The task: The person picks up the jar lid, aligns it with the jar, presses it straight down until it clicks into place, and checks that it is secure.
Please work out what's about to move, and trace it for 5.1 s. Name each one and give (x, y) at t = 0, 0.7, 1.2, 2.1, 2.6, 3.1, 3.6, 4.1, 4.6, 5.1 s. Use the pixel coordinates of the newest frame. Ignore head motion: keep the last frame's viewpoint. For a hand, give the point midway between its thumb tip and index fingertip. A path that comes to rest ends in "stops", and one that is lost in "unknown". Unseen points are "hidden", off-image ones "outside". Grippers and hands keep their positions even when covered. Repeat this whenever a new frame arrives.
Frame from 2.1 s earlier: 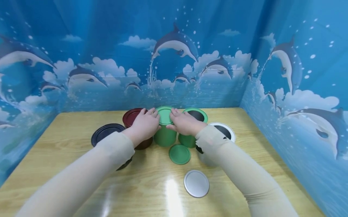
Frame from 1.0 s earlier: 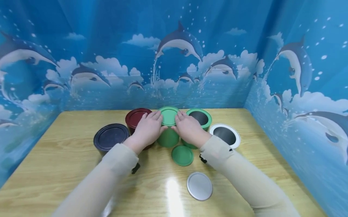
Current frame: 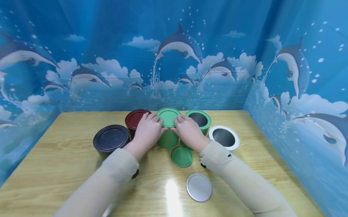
left hand: (164, 126) (164, 128) (164, 129) (167, 134) (163, 131) (165, 130) (164, 133) (165, 141) (167, 153) (173, 160)
right hand: (173, 126) (172, 128) (172, 127) (169, 129) (168, 129) (168, 129) (170, 132) (173, 139) (178, 148) (180, 156)

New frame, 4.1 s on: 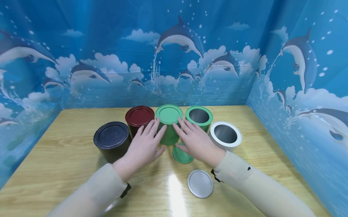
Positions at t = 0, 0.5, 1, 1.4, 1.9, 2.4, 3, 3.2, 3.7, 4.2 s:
green round jar lid: (183, 154) (183, 154) (183, 154) (184, 154) (183, 154) (179, 156) (178, 156) stops
left hand: (165, 138) (168, 151) (173, 157) (176, 161) (176, 164) (171, 167) (175, 160) stops
right hand: (174, 136) (178, 146) (181, 153) (183, 156) (183, 157) (181, 158) (179, 158) stops

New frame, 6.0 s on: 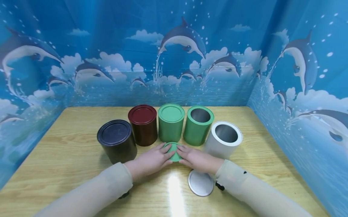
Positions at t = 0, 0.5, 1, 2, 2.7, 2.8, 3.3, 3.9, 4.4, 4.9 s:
green round jar lid: (173, 152) (177, 148) (180, 145) (188, 131) (197, 122) (198, 121) (200, 117) stops
left hand: (174, 157) (177, 153) (180, 150) (189, 138) (196, 128) (197, 127) unknown
right hand: (176, 156) (180, 153) (185, 149) (192, 137) (201, 127) (201, 126) (203, 122) (203, 118) stops

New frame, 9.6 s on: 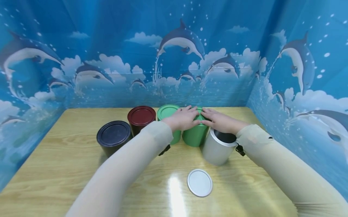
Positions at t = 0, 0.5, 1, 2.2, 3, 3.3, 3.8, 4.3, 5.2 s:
right hand: (200, 116) (199, 116) (201, 117) (200, 122) (200, 120) (200, 119) (200, 118) (200, 119) (202, 128)

